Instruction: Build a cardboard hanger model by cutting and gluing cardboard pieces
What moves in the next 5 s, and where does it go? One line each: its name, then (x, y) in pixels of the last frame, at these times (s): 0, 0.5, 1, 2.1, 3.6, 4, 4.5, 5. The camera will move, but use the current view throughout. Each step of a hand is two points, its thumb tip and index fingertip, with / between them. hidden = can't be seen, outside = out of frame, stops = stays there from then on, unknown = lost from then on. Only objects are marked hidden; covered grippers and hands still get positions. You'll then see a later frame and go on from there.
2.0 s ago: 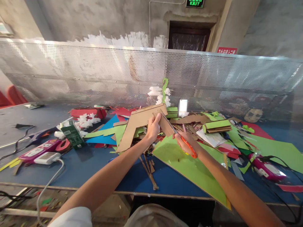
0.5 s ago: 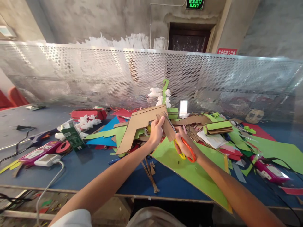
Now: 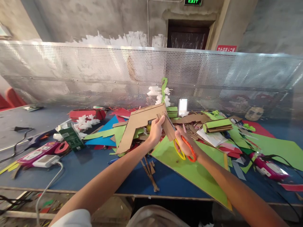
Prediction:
scissors with red and yellow handles: (180, 141) (177, 141) (187, 141) (183, 149) stops
small cardboard strip: (168, 127) (167, 127) (165, 123) (178, 127) (180, 130) (184, 128) (186, 126) (184, 125)
left hand: (166, 115)/(166, 121) (166, 114)/(166, 120) (162, 115)/(159, 120) (173, 128)/(169, 132) (179, 136)/(172, 140) (178, 140)/(171, 143) (177, 136)/(174, 139) (174, 132)/(171, 136)
right hand: (174, 131)/(170, 135) (175, 129)/(172, 141) (177, 141)/(179, 135) (186, 125)/(185, 126) (180, 127)/(179, 125) (185, 123)/(185, 120) (189, 120)/(190, 118) (186, 122)/(187, 120)

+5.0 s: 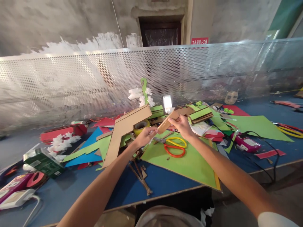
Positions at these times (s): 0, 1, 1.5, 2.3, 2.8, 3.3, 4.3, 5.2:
small cardboard strip: (168, 122) (158, 125) (154, 123) (154, 132) (157, 127) (162, 127) hidden (144, 110)
left hand: (159, 131)/(159, 135) (156, 124)/(158, 132) (153, 123)/(152, 131) (157, 130)/(157, 138) (152, 123)/(153, 126) (156, 130)/(153, 135) unknown
right hand: (168, 119)/(170, 116) (168, 126)/(164, 121) (165, 126)/(165, 120) (163, 131)/(165, 131) (164, 128)/(166, 128) (171, 121)/(173, 123) (179, 112)/(180, 112) (146, 117)/(147, 112)

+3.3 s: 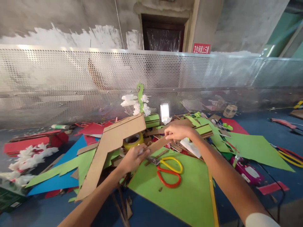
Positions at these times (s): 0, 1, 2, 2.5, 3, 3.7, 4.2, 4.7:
small cardboard strip: (156, 146) hidden (137, 122) (135, 137) (140, 144) (141, 150) (141, 149) (141, 147)
large L-shaped cardboard sheet: (116, 134) (116, 134) (116, 134) (112, 119) (138, 121) (146, 127) (145, 126) (144, 121)
right hand: (168, 139)/(169, 141) (177, 127)/(178, 127) (140, 130)/(141, 125) (138, 143)/(142, 135) (151, 162)/(150, 155) (145, 165)/(140, 152) stops

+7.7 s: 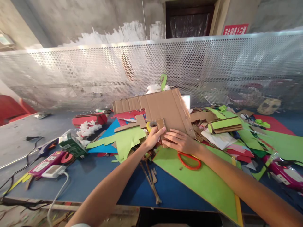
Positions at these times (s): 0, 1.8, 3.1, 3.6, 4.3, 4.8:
pink pen: hidden (194, 116) (179, 134) (182, 140) stops
left hand: (166, 128)/(163, 135) (167, 121)/(165, 127) (170, 128)/(166, 136) stops
right hand: (171, 144)/(163, 142) (195, 113)/(189, 115) (173, 133)/(170, 131) (177, 140)/(174, 143) (178, 144)/(176, 146) (177, 143)/(176, 146)

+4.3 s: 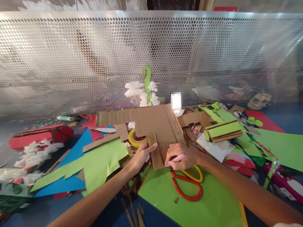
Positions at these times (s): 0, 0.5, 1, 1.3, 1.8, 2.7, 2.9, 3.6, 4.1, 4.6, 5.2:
pink pen: (177, 160) (175, 159) (175, 152) (172, 144) (171, 139) (156, 126) (156, 127) (157, 127) (162, 124) (160, 127) (167, 133)
right hand: (171, 164)/(169, 168) (170, 163)/(169, 167) (169, 155)/(168, 157) (165, 145)/(162, 144) (164, 141)/(160, 140) (149, 130)/(151, 135) (149, 132)/(149, 136) (152, 131)/(152, 135) (154, 128)/(156, 134) (154, 131)/(154, 135) (159, 135)/(158, 137)

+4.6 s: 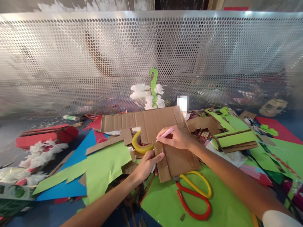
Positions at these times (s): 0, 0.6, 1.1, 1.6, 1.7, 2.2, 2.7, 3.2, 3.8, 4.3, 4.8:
scissors with red and yellow handles: (189, 191) (189, 191) (189, 191) (189, 191) (189, 191) (189, 191) (189, 191) (189, 191) (194, 184) (187, 188) (190, 180)
small cardboard strip: (161, 162) (161, 161) (161, 159) (155, 165) (150, 171) (121, 172) (119, 206) hidden hidden hidden hidden
large L-shaped cardboard sheet: (161, 128) (161, 128) (161, 128) (163, 123) (165, 122) (164, 122) (163, 120) (138, 116) (123, 116) (118, 110) (125, 111)
pink pen: (166, 134) (173, 140) (189, 202) (208, 145) (209, 146) (213, 148) (215, 148) hidden hidden hidden hidden
left hand: (166, 153)/(162, 162) (166, 153)/(162, 162) (165, 152)/(163, 158) (161, 160)/(156, 160) (156, 165)/(153, 161) (122, 161)/(114, 156) (162, 166)/(158, 160) (147, 153)/(141, 152) (134, 141)/(134, 142) (135, 146)/(134, 145) (141, 147)/(142, 143)
right hand: (159, 137)/(159, 141) (165, 142)/(164, 144) (179, 201)/(178, 202) (196, 147)/(195, 135) (197, 148)/(198, 135) (201, 150)/(200, 136) (204, 148)/(201, 133) (196, 170)/(184, 159) (190, 189)/(184, 176) (188, 212)/(178, 178) (182, 193)/(180, 175)

